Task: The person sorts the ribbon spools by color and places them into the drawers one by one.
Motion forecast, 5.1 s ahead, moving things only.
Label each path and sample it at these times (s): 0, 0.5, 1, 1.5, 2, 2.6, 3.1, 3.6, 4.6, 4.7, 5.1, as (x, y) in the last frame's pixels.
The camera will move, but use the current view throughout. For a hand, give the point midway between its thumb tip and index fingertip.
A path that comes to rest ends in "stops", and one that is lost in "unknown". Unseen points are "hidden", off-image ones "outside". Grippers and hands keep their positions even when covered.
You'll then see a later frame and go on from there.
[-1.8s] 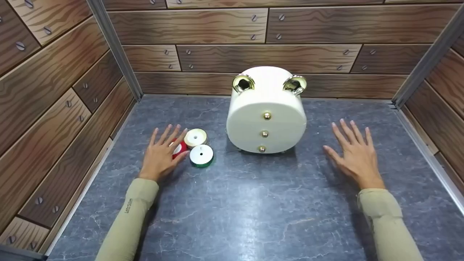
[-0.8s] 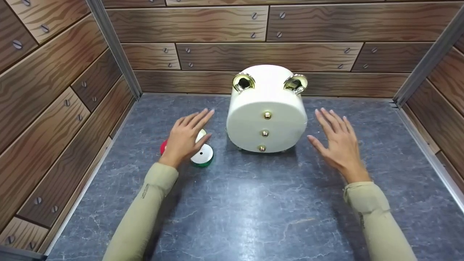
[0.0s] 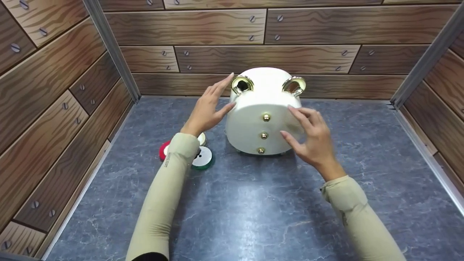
cream arched top drawer with gold knob: (265, 117) (265, 117) (265, 117) (266, 116) (266, 116) (266, 116) (266, 117) (265, 117) (266, 123) stops
left hand: (241, 95) (250, 89) stops
right hand: (291, 123) (276, 124) (271, 123) (269, 123) (270, 123) (271, 122) (270, 123) (270, 125) (271, 134) (271, 134) (271, 137)

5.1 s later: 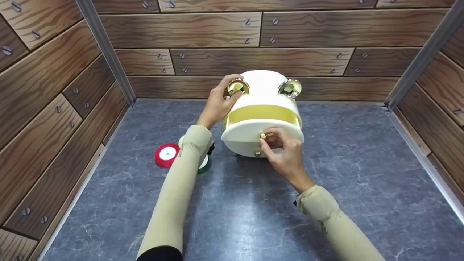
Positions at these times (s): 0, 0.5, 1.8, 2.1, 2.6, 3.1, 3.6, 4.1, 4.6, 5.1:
left hand: (249, 89) (249, 90) (249, 90) (249, 90) (239, 91) (216, 124) (208, 159) (205, 164) (208, 165) (208, 167)
right hand: (267, 140) (268, 145) (269, 152) stops

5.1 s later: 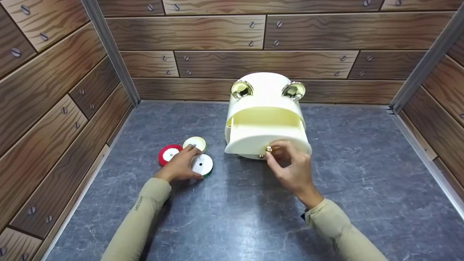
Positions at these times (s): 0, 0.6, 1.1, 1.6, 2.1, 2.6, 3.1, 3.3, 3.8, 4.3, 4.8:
green ribbon spool: (201, 165) (200, 164) (201, 155) (202, 136) (212, 127) (223, 123) (228, 123) (230, 123) (234, 123) (246, 125) (246, 125)
left hand: (211, 169) (209, 167) (209, 159) (210, 143) (220, 134) (231, 130) (238, 129) (239, 129) (241, 128) stops

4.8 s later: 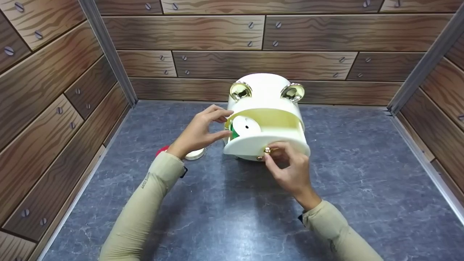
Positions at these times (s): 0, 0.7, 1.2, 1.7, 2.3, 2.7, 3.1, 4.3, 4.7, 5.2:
cream arched top drawer with gold knob: (266, 138) (266, 138) (266, 139) (266, 139) (267, 138) (266, 137) (266, 135) (265, 126) stops
left hand: (240, 127) (241, 130) (239, 119) (241, 102) stops
right hand: (272, 154) (272, 154) (271, 154) (271, 154) (272, 154) (272, 150) (271, 146) (271, 135) (271, 132) (271, 131)

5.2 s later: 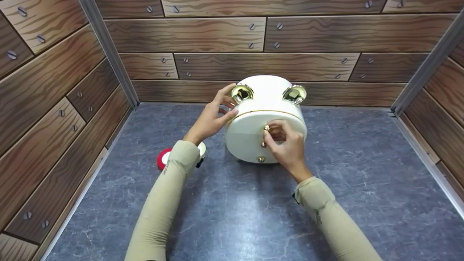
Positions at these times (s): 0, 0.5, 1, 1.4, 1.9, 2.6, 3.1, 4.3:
right hand: (272, 133) (272, 131) (272, 131) (272, 131) (275, 140) (270, 149) stops

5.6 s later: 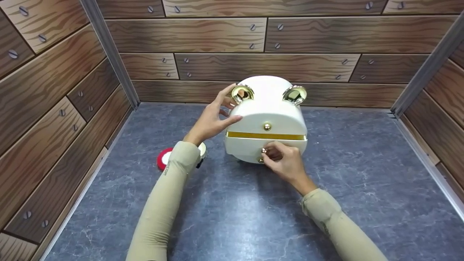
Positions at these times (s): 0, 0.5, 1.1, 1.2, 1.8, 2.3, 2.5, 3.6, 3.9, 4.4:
cream rectangular middle drawer with gold knob: (265, 147) (265, 149) (266, 153) (267, 154) (267, 157) stops
left hand: (246, 105) (246, 105) (246, 106) (246, 106) (246, 105) (246, 105) (244, 105) (204, 148) (205, 152) (205, 154)
right hand: (270, 156) (270, 161) (270, 169) (271, 170) (271, 175) stops

